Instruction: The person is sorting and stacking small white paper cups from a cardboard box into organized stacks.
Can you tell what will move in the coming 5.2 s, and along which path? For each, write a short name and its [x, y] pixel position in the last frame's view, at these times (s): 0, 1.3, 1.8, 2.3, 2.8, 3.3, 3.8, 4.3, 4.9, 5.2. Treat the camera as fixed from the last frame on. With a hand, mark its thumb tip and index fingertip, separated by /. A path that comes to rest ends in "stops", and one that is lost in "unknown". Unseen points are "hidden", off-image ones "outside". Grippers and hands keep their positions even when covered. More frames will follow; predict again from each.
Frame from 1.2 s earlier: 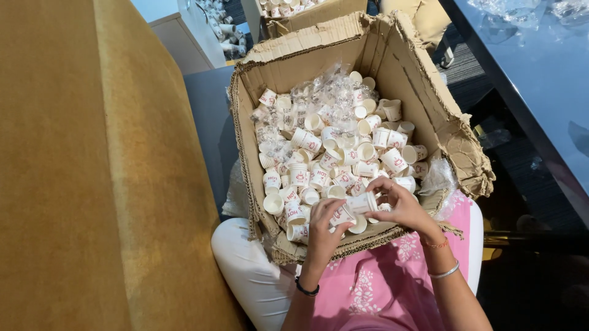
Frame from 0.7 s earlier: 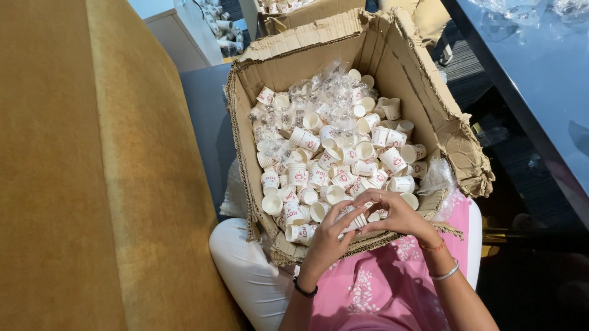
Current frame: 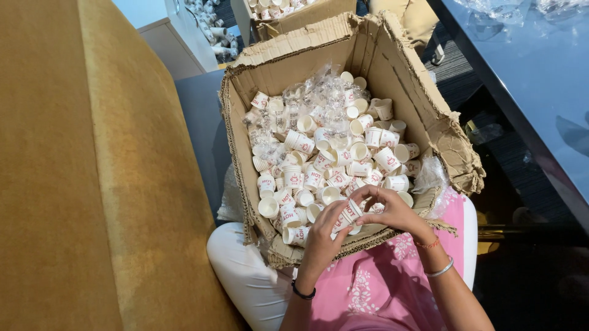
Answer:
growing stack of white paper cups: [345, 218] [313, 207] [336, 209] [337, 208] [335, 209] [340, 212] [316, 209] [325, 210] [334, 211] [331, 213]
white paper cup with red print: hidden [345, 190] [355, 205] [358, 202] [353, 200] [346, 209] hidden hidden hidden hidden
short stack of white paper cups: hidden hidden hidden hidden hidden hidden [347, 221] [357, 195] [362, 194] [364, 188]
left hand: [351, 228]/[345, 201] [321, 215]/[301, 191] [339, 220]/[331, 189] [341, 221]/[332, 191] [342, 219]/[334, 194] [345, 222]/[337, 196] [328, 214]/[313, 198] [334, 215]/[323, 199] [340, 217]/[332, 199] [339, 219]/[332, 202]
right hand: [358, 223]/[352, 199] [348, 184]/[344, 180] [362, 196]/[355, 193] [365, 194]/[357, 189] [365, 190]/[361, 185] [353, 203]/[347, 194] [350, 229]/[337, 214] [368, 189]/[365, 185] [371, 186]/[369, 182] [371, 187]/[372, 177]

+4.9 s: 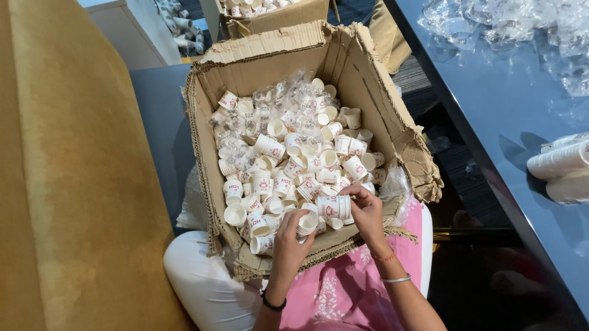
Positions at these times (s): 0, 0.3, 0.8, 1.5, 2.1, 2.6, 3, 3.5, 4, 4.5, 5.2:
growing stack of white paper cups: [306, 223] [303, 225] [303, 224] [304, 224] [309, 226] [309, 227] [311, 223] [307, 219] [304, 218] [309, 207] [313, 208]
short stack of white paper cups: [334, 207] [337, 201] [346, 202] [331, 211] [327, 214] [326, 217] [319, 219] hidden hidden hidden hidden
stack of red-printed paper cups: [270, 147] [270, 147] [270, 147] [270, 147] [270, 147] [270, 147] [270, 147] [265, 133] [296, 151] [355, 204] [352, 208]
left hand: [312, 230]/[305, 212] [311, 232]/[304, 214] [311, 232]/[304, 213] [313, 229]/[304, 209] [315, 235]/[305, 204] [316, 237]/[305, 202] [316, 238]/[305, 200] [315, 230]/[303, 207] [312, 229]/[299, 197] [299, 221]/[306, 193] [304, 218]/[321, 195]
right hand: [343, 199]/[342, 195] [343, 200]/[345, 191] [344, 202]/[345, 190] [338, 210]/[331, 202] [330, 209]/[323, 204] [335, 209]/[328, 203] [325, 213]/[312, 201] [255, 132]/[270, 128] [301, 146]/[294, 140] [362, 200]/[364, 192] [355, 203]/[356, 197]

